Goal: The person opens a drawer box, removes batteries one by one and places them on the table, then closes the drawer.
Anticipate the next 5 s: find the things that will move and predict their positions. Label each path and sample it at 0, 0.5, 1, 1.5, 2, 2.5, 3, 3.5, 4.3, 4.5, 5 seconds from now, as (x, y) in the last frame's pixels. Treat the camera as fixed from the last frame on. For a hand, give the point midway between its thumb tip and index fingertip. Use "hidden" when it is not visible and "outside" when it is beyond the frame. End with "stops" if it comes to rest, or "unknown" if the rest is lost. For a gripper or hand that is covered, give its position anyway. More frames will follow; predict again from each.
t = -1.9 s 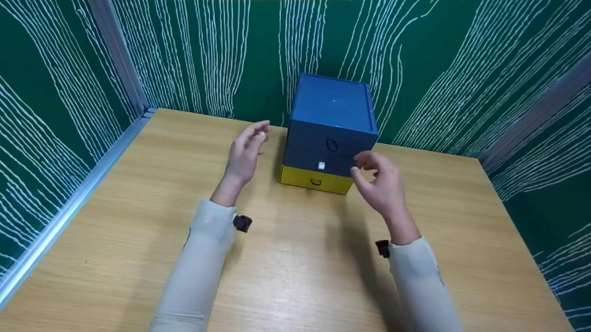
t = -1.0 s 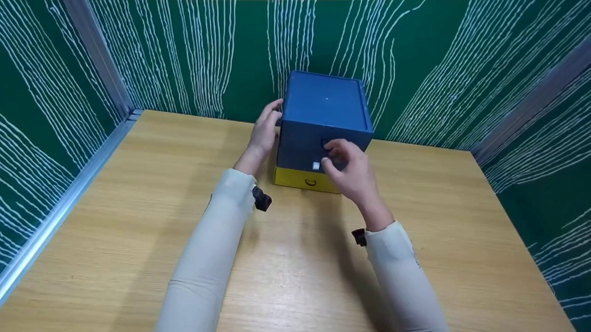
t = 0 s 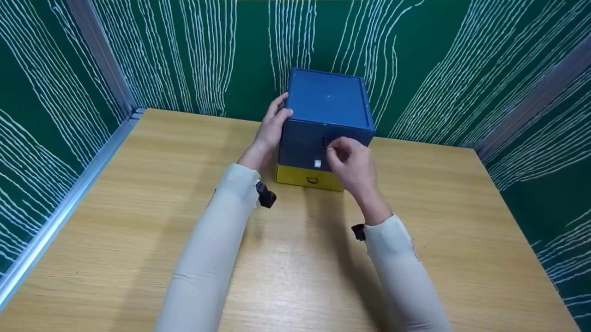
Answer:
blue plastic drawer: (323, 137) (325, 141) (326, 145) (327, 149) (326, 153) (327, 156) (328, 159) (329, 163) (328, 168) stops
right hand: (340, 148) (341, 155) (341, 159) (340, 163) (342, 169) (343, 175) (343, 181) (343, 186) (344, 193) (344, 194) (344, 199)

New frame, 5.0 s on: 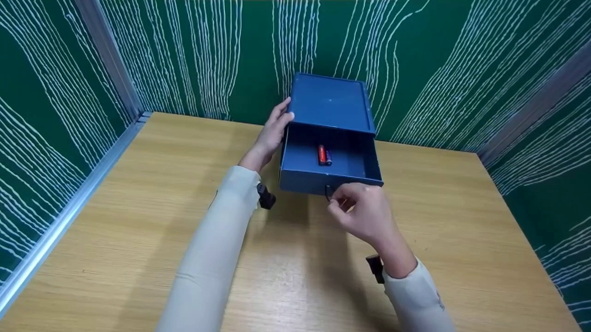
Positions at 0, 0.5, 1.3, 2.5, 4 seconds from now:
right hand: (345, 200) (344, 203) (342, 208) (362, 153) (340, 154)

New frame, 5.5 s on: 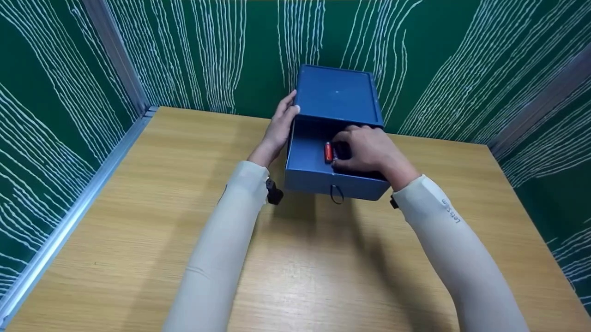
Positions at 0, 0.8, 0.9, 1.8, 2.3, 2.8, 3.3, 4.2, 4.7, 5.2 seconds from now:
purple battery: (335, 154) (335, 154) (336, 153) (337, 150) (339, 146) (347, 140) (357, 136) (381, 133) (387, 137) (391, 144)
right hand: (345, 150) (346, 149) (346, 149) (346, 147) (348, 144) (357, 140) (366, 135) (389, 133) (396, 136) (399, 143)

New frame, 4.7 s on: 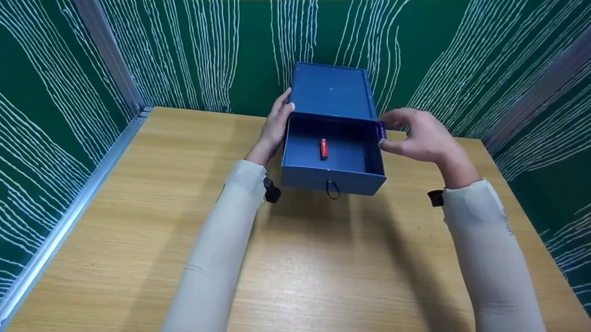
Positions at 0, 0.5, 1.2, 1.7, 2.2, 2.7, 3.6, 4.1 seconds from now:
purple battery: (381, 132) (385, 138) (383, 151) (383, 155) hidden hidden hidden hidden
right hand: (390, 131) (393, 138) (390, 151) (391, 154) (390, 159) (387, 165) (389, 176) (388, 181)

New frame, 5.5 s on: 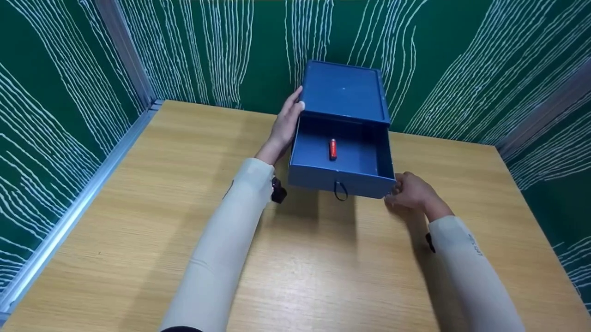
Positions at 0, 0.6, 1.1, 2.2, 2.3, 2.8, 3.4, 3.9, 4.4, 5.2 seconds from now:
right hand: (397, 191) (397, 187) (404, 184) (418, 165) (418, 164) (417, 161) (418, 156) (420, 149) (416, 142) (396, 130)

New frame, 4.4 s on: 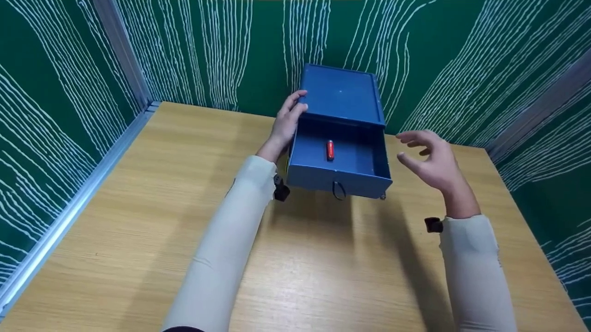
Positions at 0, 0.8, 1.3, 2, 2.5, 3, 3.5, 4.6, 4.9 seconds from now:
right hand: (410, 144) (392, 131) (370, 129) (350, 136) (341, 142) (342, 148) stops

